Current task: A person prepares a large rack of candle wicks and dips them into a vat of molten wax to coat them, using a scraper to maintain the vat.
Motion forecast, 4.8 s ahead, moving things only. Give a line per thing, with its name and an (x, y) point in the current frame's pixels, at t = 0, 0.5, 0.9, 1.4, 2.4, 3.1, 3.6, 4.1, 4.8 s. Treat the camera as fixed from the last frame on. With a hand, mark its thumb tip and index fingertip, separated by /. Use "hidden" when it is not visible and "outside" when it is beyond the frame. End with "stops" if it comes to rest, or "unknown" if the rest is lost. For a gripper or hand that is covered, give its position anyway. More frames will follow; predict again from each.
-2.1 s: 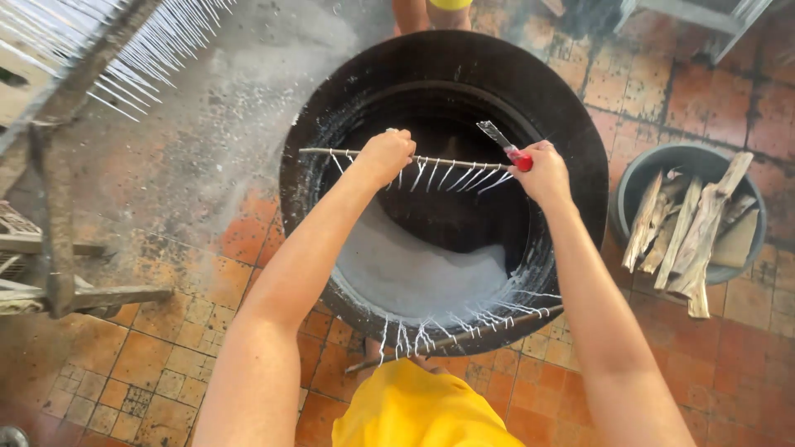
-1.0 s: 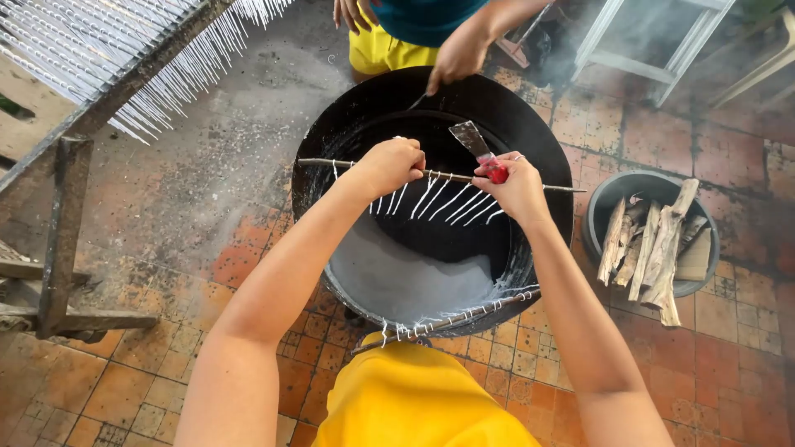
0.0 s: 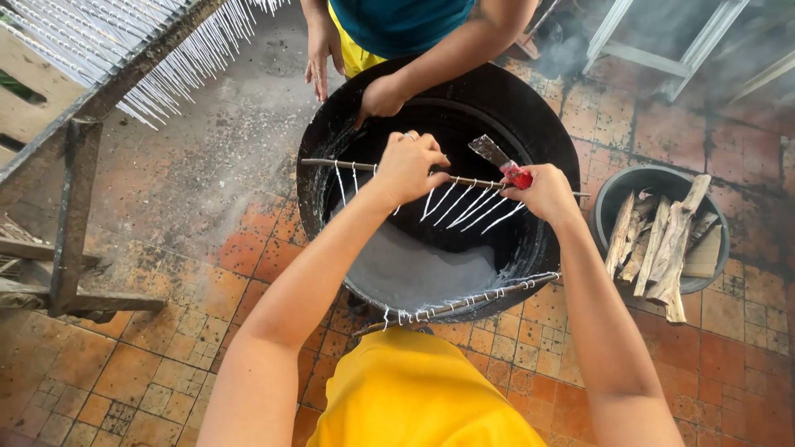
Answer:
wooden stick with hanging white wicks: (445, 179) (441, 179) (433, 179) (456, 186) (468, 176) (454, 134) (420, 144) (442, 148) (464, 164)
metal scraper with red and wooden handle: (511, 170) (510, 170) (518, 169) (530, 172) (563, 220) (506, 223) (446, 211) (428, 233) (438, 224)
left hand: (448, 179)/(443, 168) (427, 170)/(429, 153) (362, 177)/(361, 169) (350, 181)/(352, 179) (333, 183)/(338, 183) (297, 152)/(302, 153) (277, 142)/(286, 144) (288, 142)/(299, 144) (317, 166)/(325, 167)
right hand: (501, 199)/(508, 184) (502, 197)/(506, 183) (508, 196)/(512, 183) (521, 202)/(527, 188) (557, 220)/(561, 227) (501, 229)/(517, 234) (433, 215)/(446, 227) (423, 239)/(434, 249) (428, 227)/(442, 241)

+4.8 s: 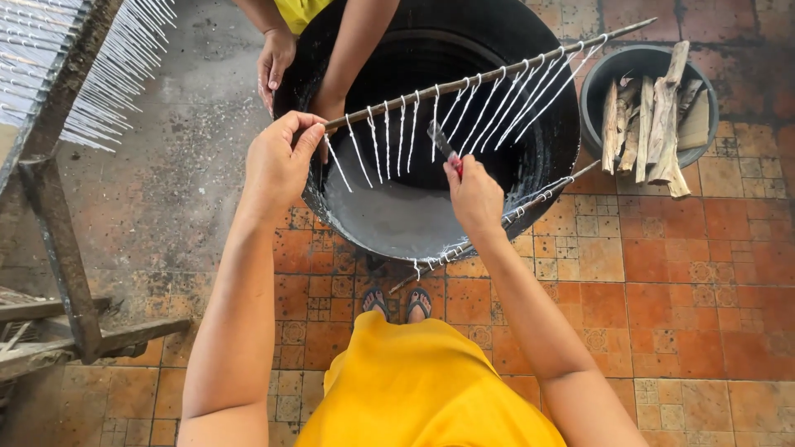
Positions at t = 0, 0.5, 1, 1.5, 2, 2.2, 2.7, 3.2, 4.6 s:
wooden stick with hanging white wicks: (477, 79) (472, 67) (464, 65) (466, 83) (471, 74) (467, 64) (457, 31) (436, 72) (92, 48)
metal scraper with red and wooden handle: (452, 159) (442, 199) (425, 138) (510, 137) (555, 135) (528, 133) (497, 167) (504, 102) outside
left hand: (321, 127)/(328, 127) (315, 119)/(325, 118) (316, 120)/(323, 118) (341, 129)/(334, 123) (309, 118)/(317, 119) (297, 113)/(304, 116) (269, 93)/(279, 98) (279, 132)/(284, 137) outside
right hand: (443, 165)/(460, 175) (443, 209)/(456, 213) (415, 147)/(420, 152) (500, 142)/(490, 154) (550, 136)/(539, 153) (519, 135)/(519, 150) (490, 176)/(505, 181) (481, 115)/(479, 128) outside

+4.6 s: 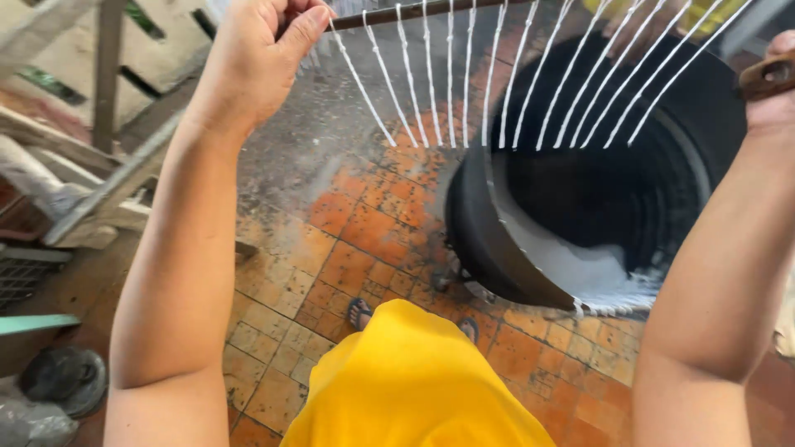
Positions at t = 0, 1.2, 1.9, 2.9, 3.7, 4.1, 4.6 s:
wooden stick with hanging white wicks: (503, 4) outside outside outside stops
metal scraper with red and wooden handle: (770, 77) outside (279, 20) (280, 21) (166, 11) outside (201, 23)
left hand: (324, 11)/(311, 35) outside outside outside (167, 17)/(170, 20) (170, 8)/(165, 2) (202, 37)/(198, 29)
right hand: outside outside (261, 16)/(267, 24) (265, 20)/(270, 25) outside outside outside

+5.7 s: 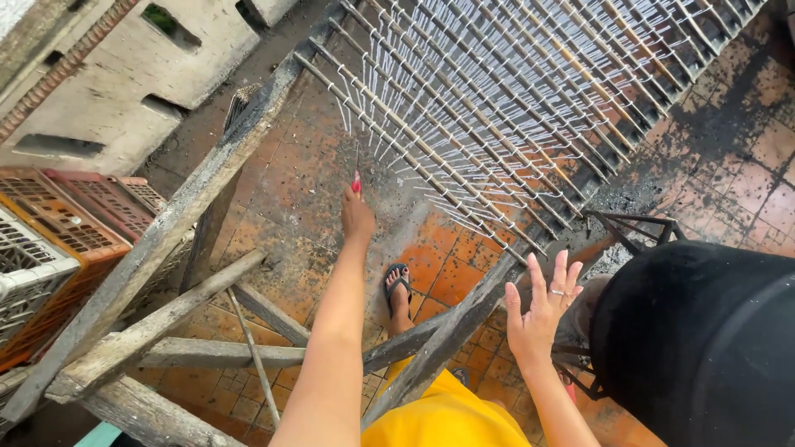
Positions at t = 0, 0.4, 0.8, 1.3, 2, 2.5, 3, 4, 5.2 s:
metal scraper with red and wooden handle: (356, 184) (362, 178) (361, 165) (355, 229) (338, 260) (565, 330) outside outside outside
left hand: (359, 202)/(344, 185) (367, 195)/(351, 178) (365, 183)/(354, 167) (359, 250)/(348, 238) (354, 291)/(332, 272) (551, 355)/(558, 349) outside outside outside
right hand: (510, 285)/(527, 257) (514, 287)/(530, 259) (523, 283)/(540, 256) (519, 268)/(536, 254) (534, 274)/(540, 271) (585, 399)/(578, 380) outside outside outside

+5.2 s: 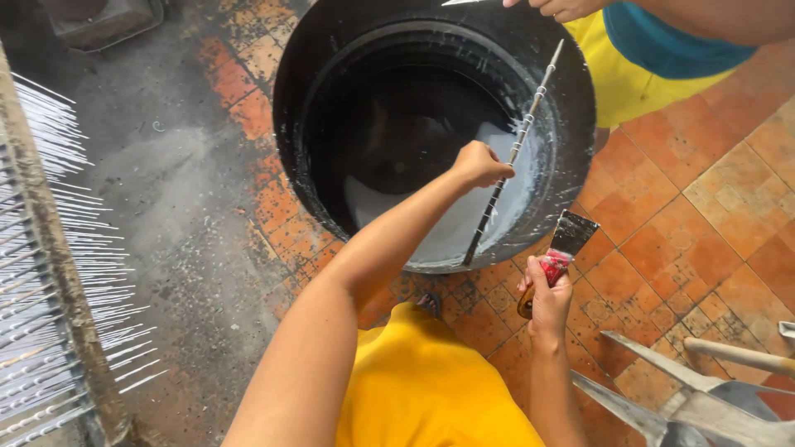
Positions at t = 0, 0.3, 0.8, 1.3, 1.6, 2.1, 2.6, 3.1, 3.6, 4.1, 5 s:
wooden stick with hanging white wicks: (514, 151) (419, 136) (365, 102) (380, 78) (394, 96) (418, 130) (416, 129) (422, 129) (418, 127) (413, 86) (447, 98)
metal scraper with red and wooden handle: (558, 260) (463, 245) (408, 255) (439, 239) (428, 198) (432, 180) (446, 109) (416, 103) (451, 144) (490, 124) (501, 72)
left hand: (510, 174)/(502, 174) (414, 155)/(406, 151) (361, 114)/(354, 107) (368, 84)/(367, 81) (386, 100)/(384, 99) (408, 138)/(401, 143) (408, 138)/(406, 137) (403, 143)/(401, 142) (402, 140)/(400, 137) (405, 93)/(403, 88) (401, 113)/(400, 112)
right hand: (531, 259)/(533, 264) (441, 242)/(441, 249) (390, 252)/(392, 258) (420, 238)/(417, 251) (408, 200)/(404, 209) (412, 181)/(404, 189) (432, 114)/(438, 119) (408, 107)/(426, 105) (443, 151)/(449, 155) (475, 142)/(476, 148) (488, 93)/(484, 85)

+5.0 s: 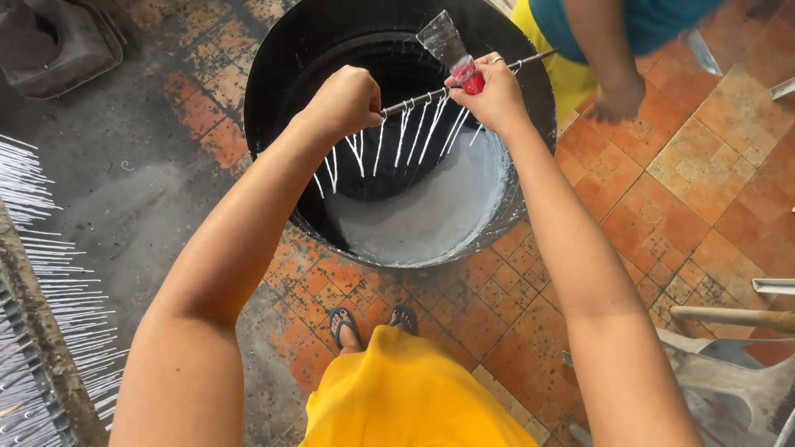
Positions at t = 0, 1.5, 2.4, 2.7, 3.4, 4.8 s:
wooden stick with hanging white wicks: (416, 102) (388, 117) (385, 110) (380, 108) (409, 75) hidden
metal scraper with red and wooden handle: (463, 71) (453, 96) (461, 87) (456, 85) (475, 66) hidden
left hand: (373, 121)/(372, 120) (356, 128)/(352, 126) (343, 122)/(341, 117) (396, 112)/(387, 100) (152, 133)/(159, 119) outside
right hand: (454, 92)/(449, 85) (438, 120)/(437, 101) (447, 109)/(454, 100) (443, 109)/(449, 99) (460, 89)/(465, 73) unknown

